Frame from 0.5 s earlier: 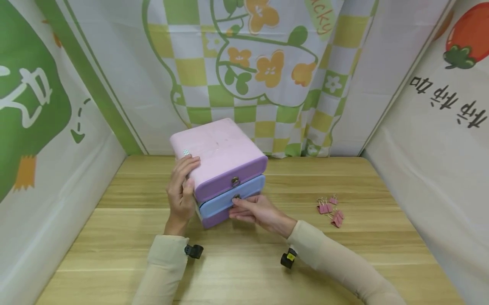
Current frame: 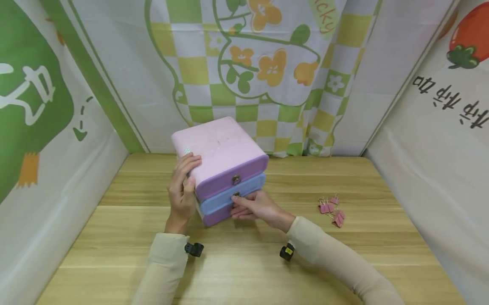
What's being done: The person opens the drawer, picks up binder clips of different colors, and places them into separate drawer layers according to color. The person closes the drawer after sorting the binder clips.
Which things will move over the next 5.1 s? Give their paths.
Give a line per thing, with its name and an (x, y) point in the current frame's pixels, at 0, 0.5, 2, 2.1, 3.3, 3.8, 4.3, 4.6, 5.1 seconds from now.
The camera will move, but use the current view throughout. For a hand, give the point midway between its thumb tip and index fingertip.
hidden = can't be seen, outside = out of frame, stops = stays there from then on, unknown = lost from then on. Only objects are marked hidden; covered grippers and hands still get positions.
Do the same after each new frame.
purple drawer: (228, 213) (228, 213) (232, 209) (234, 211) (242, 224) stops
medium pink binder clip: (283, 216) (283, 216) (283, 216) (283, 216) (283, 216) (283, 216) (283, 216) (281, 212) (276, 201)
right hand: (227, 201) (231, 205) (231, 211) (232, 213) (248, 242) (274, 227) (275, 215) (273, 208) (273, 198)

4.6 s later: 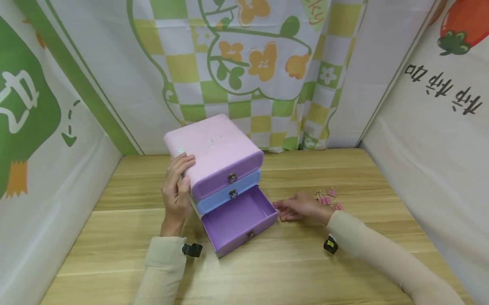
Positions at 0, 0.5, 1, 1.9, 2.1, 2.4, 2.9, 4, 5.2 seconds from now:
medium pink binder clip: (278, 208) (272, 197) (267, 188) (228, 230) (224, 235) (222, 239) stops
right hand: (270, 204) (269, 194) (264, 185) (227, 223) (222, 227) (218, 231) (228, 221) (314, 176) (317, 184)

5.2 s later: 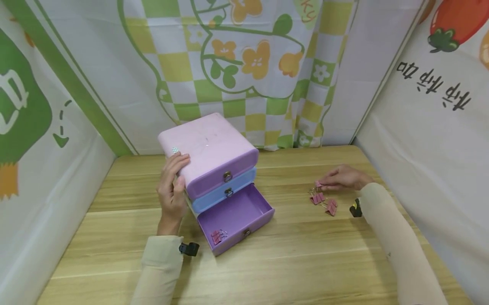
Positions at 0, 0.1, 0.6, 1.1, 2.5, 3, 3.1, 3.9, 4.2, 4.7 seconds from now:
small pink binder clip: (319, 185) (316, 183) (297, 181) (269, 199) (212, 227) stops
pink binder clip: (317, 197) (317, 197) (317, 197) (317, 197) (317, 197) (317, 197) (317, 197) (317, 197) (316, 199) (306, 209)
right hand: (312, 181) (310, 180) (290, 179) (264, 195) (208, 221) (226, 208) (234, 203) (299, 181) (304, 188) (300, 201)

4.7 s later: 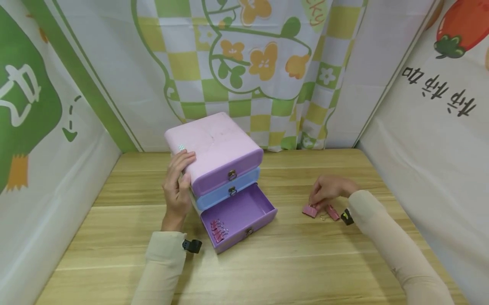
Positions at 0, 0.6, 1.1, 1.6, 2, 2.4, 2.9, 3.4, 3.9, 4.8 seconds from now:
pink binder clip: (309, 210) (291, 203) (275, 193) (249, 206) (235, 218) (225, 226) stops
right hand: (303, 202) (288, 196) (273, 187) (249, 199) (235, 209) (224, 217) (225, 215) (247, 196) (286, 189) (319, 209)

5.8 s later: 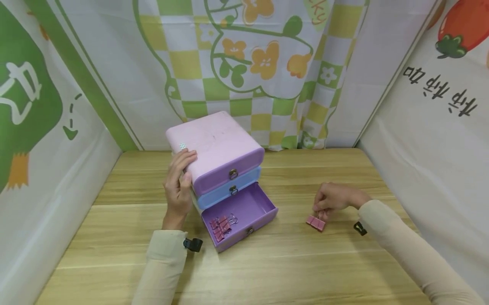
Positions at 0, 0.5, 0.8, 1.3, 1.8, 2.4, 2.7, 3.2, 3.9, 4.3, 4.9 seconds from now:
large pink binder clip: (316, 222) (297, 208) (284, 195) (263, 194) (244, 208) (233, 217) (232, 218) (231, 211) stops
right hand: (308, 211) (294, 197) (284, 185) (265, 184) (244, 197) (232, 208) (230, 209) (238, 197) (253, 226) (248, 235) (242, 231)

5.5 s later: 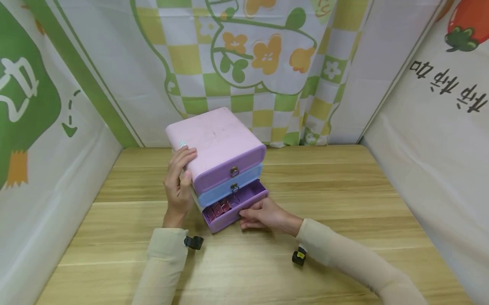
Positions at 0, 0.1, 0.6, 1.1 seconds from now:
right hand: (235, 215) (233, 213) (229, 205) unknown

